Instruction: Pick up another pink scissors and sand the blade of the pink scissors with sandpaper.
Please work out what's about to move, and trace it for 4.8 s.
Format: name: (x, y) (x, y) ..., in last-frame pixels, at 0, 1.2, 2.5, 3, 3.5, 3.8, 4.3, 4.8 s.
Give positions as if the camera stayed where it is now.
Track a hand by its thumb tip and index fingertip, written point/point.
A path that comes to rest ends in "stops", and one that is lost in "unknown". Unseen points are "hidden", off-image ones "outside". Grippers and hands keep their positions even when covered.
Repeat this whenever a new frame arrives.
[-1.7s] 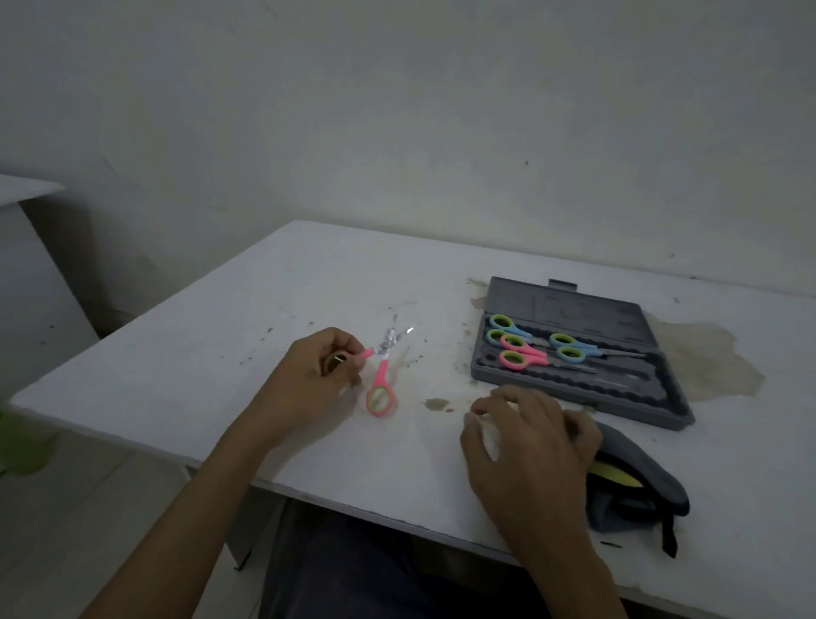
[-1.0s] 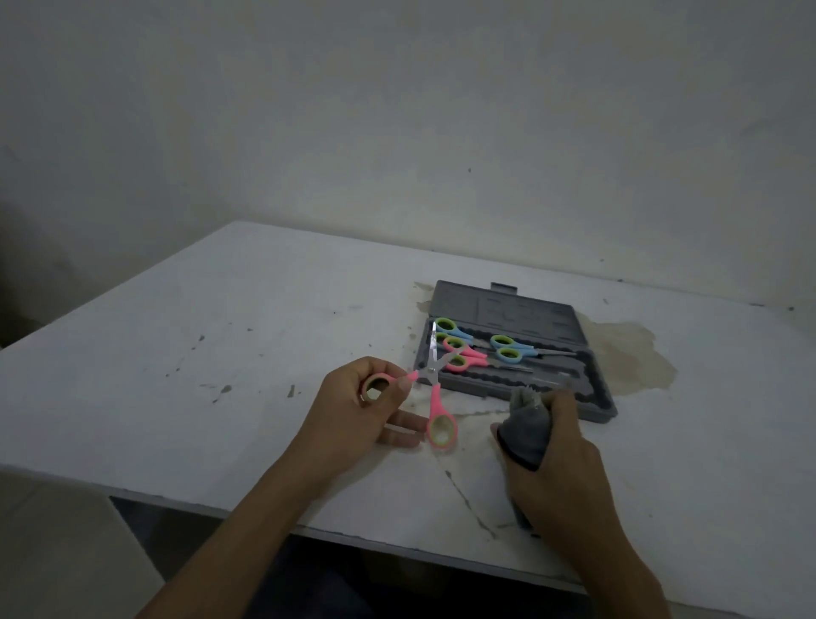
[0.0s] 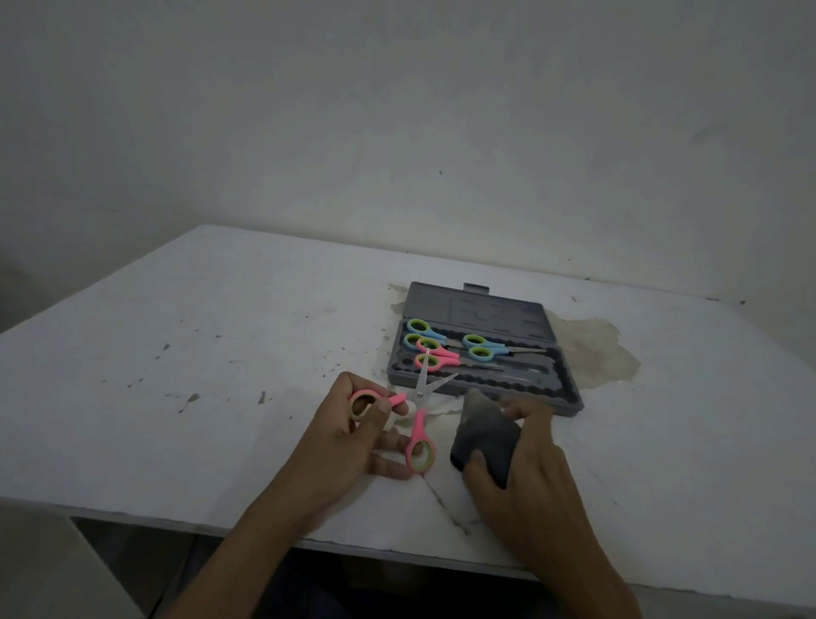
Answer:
folded grey sanding cloth: (485, 438) (438, 444) (430, 423) (464, 424) (468, 422) (482, 418) (480, 419) (473, 426)
right hand: (464, 455)/(495, 413) (426, 431)/(424, 402) (418, 417)/(417, 400) (444, 413)/(466, 398) (447, 415)/(463, 398) (462, 407)/(478, 396) (457, 410)/(476, 398) (451, 417)/(472, 404)

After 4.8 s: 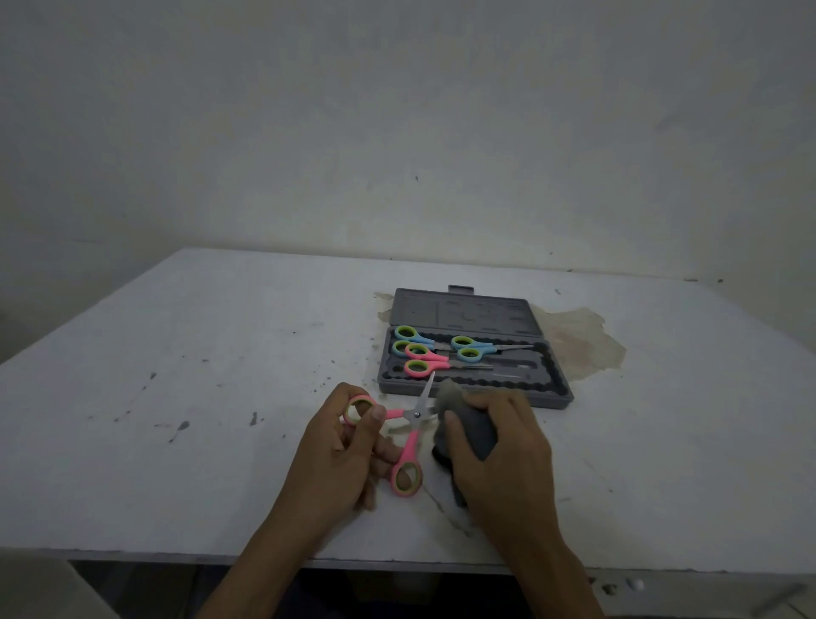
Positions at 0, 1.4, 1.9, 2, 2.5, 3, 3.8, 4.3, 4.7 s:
pink-handled scissors: (411, 422) (392, 418) (393, 417) (413, 424) (410, 424) (391, 414) (394, 414) (412, 406) (427, 418)
folded grey sanding cloth: (465, 428) (430, 430) (432, 427) (456, 402) (455, 404) (428, 451) (494, 423) (496, 435) (496, 441)
left hand: (382, 404)/(380, 419) (383, 403)/(383, 415) (385, 402)/(384, 414) (386, 404)/(386, 414) (382, 403)/(382, 416) (372, 400)/(372, 412) (362, 397)/(369, 409) (387, 408)/(387, 417) (396, 422)/(399, 424)
right hand: (443, 420)/(463, 406) (410, 434)/(419, 414) (414, 427)/(418, 406) (437, 398)/(443, 381) (433, 401)/(438, 383) (402, 452)/(406, 427) (477, 408)/(490, 395) (474, 434)/(493, 403) (486, 419)/(485, 384)

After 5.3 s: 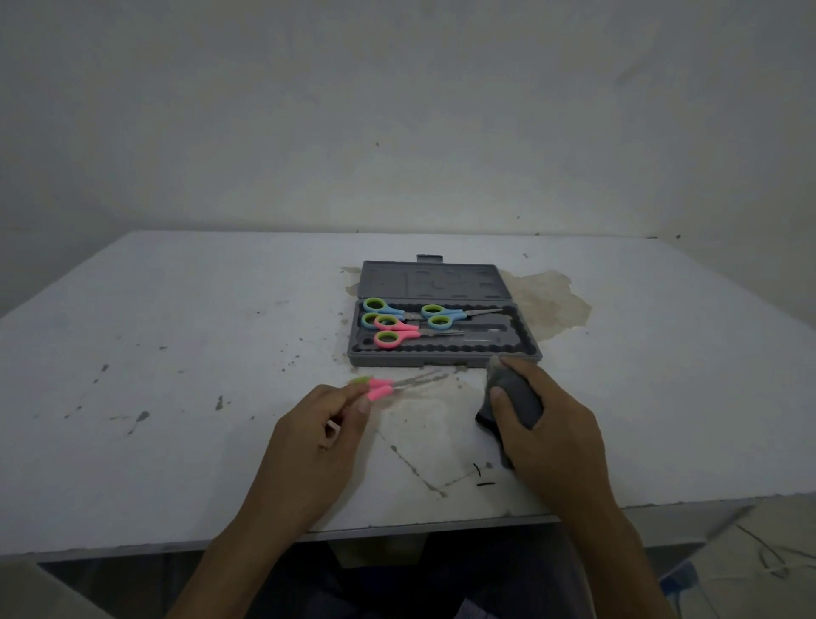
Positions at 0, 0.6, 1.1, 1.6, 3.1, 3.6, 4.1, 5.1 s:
pink-handled scissors: (388, 387) (393, 408) (396, 415) (390, 412) (379, 430) (378, 403) (382, 399) (383, 405)
folded grey sanding cloth: (510, 398) (510, 400) (507, 396) (500, 400) (417, 420) (442, 412) (428, 412) (447, 365)
left hand: (368, 401)/(390, 382) (369, 437)/(371, 352) (395, 409)/(385, 375) (377, 389)/(372, 385) (362, 382)/(362, 377) (352, 384)/(348, 385) (356, 381)/(348, 385) (363, 388)/(357, 393)
right hand: (497, 390)/(504, 357) (492, 393)/(503, 359) (479, 404)/(507, 385) (493, 414)/(499, 395) (396, 430)/(396, 387) (420, 418)/(433, 382) (412, 418)/(414, 375) (430, 372)/(417, 344)

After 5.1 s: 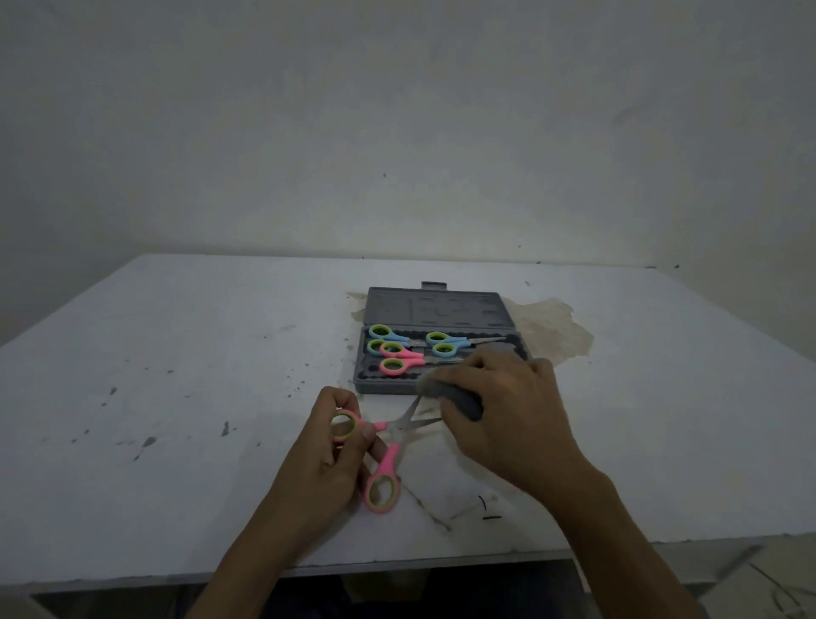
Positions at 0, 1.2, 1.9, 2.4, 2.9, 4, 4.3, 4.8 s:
pink-handled scissors: (390, 435) (396, 440) (408, 448) (420, 457) (404, 425) (413, 435) (402, 427) (390, 425)
folded grey sanding cloth: (454, 396) (508, 430) (448, 453) (468, 463) (522, 453) (466, 448) (516, 446) (445, 474)
left hand: (370, 417)/(364, 423) (385, 413)/(389, 416) (421, 435)/(433, 406) (416, 446)/(432, 421) (381, 402)/(389, 394) (407, 423)/(416, 411) (393, 420)/(393, 409) (360, 415)/(356, 420)
right hand: (437, 403)/(424, 374) (487, 436)/(498, 421) (420, 441)/(415, 415) (447, 453)/(445, 441) (497, 414)/(499, 393) (444, 435)/(434, 429) (493, 428)/(487, 399) (425, 477)/(432, 428)

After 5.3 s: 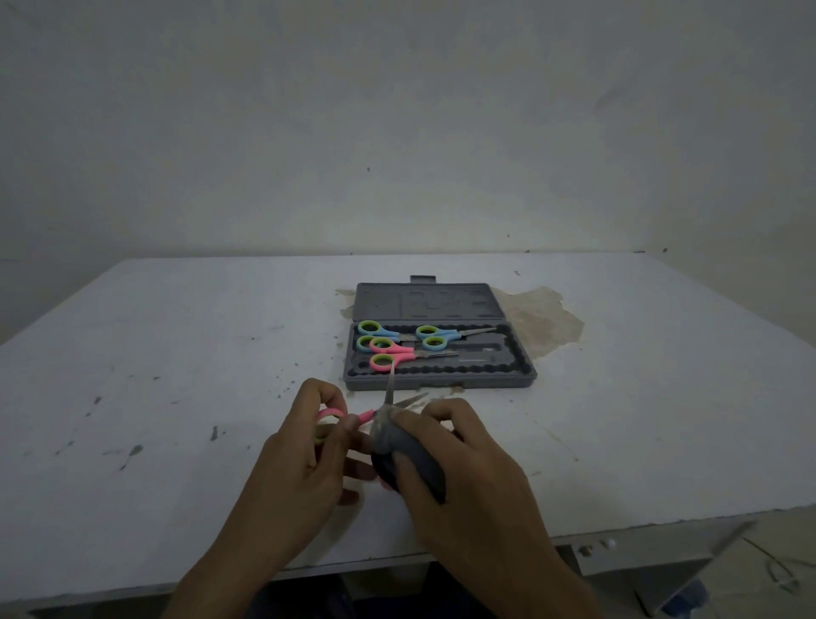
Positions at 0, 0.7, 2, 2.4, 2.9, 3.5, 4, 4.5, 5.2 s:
pink-handled scissors: (372, 417) (384, 421) (387, 425) (389, 422) (388, 423) (405, 434) (401, 417) (411, 432) (403, 423)
folded grey sanding cloth: (407, 452) (432, 460) (432, 421) (427, 431) (425, 433) (485, 438) (501, 452) (506, 452) (536, 416)
left hand: (357, 412)/(350, 415) (363, 408)/(358, 413) (380, 417)/(372, 426) (384, 413)/(369, 427) (384, 418)/(367, 430) (379, 428)/(401, 437) (382, 429)/(404, 427) (383, 449)/(401, 393) (367, 447)/(381, 401)
right hand: (393, 455)/(384, 425) (424, 465)/(407, 439) (426, 445)/(409, 401) (423, 484)/(409, 424) (415, 472)/(407, 421) (472, 429)/(465, 390) (487, 441)/(476, 402) (498, 442)/(479, 406) (517, 411)/(536, 387)

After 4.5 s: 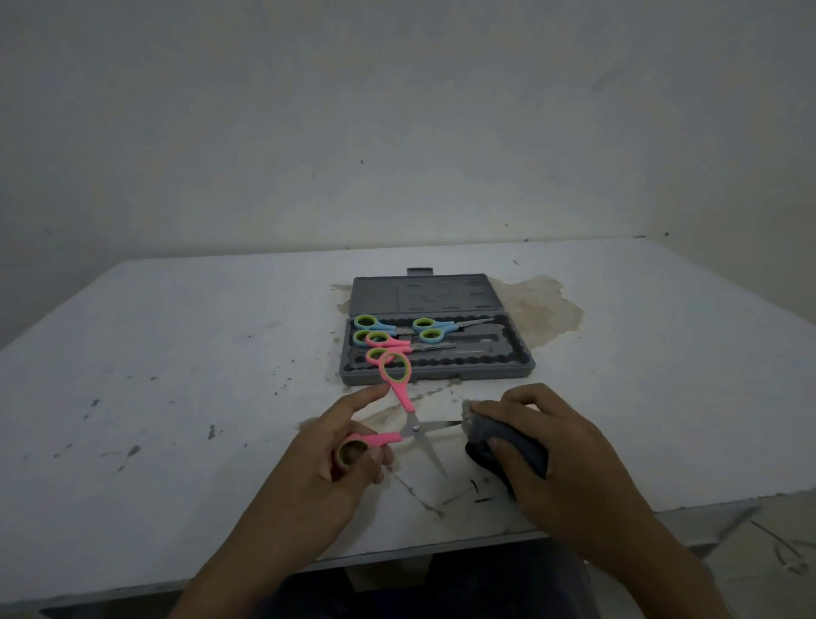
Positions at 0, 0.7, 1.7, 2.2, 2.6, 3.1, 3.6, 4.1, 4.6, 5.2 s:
pink-handled scissors: (405, 425) (398, 417) (436, 411) (437, 415) (435, 414) (437, 414) (440, 412) (463, 419) (442, 429) (437, 400)
folded grey sanding cloth: (501, 443) (532, 406) (599, 401) (599, 397) (591, 363) (575, 363) (553, 318) (578, 332) stops
left hand: (378, 443)/(394, 387) (362, 442)/(376, 395) (403, 433)/(414, 402) (403, 435)/(415, 406) (401, 436)/(410, 407) (402, 438)/(414, 408) (407, 435)/(418, 404) (432, 449)/(440, 419) (426, 458)/(403, 395) (443, 428)/(423, 372)
right hand: (493, 434)/(474, 397) (513, 401)/(532, 376) (600, 380)/(619, 407) (595, 411)/(630, 385) (606, 373)/(604, 355) (560, 395)/(575, 336) (541, 341)/(543, 305) (456, 497)/(488, 360) (476, 440)/(460, 406) (481, 396)/(469, 380)

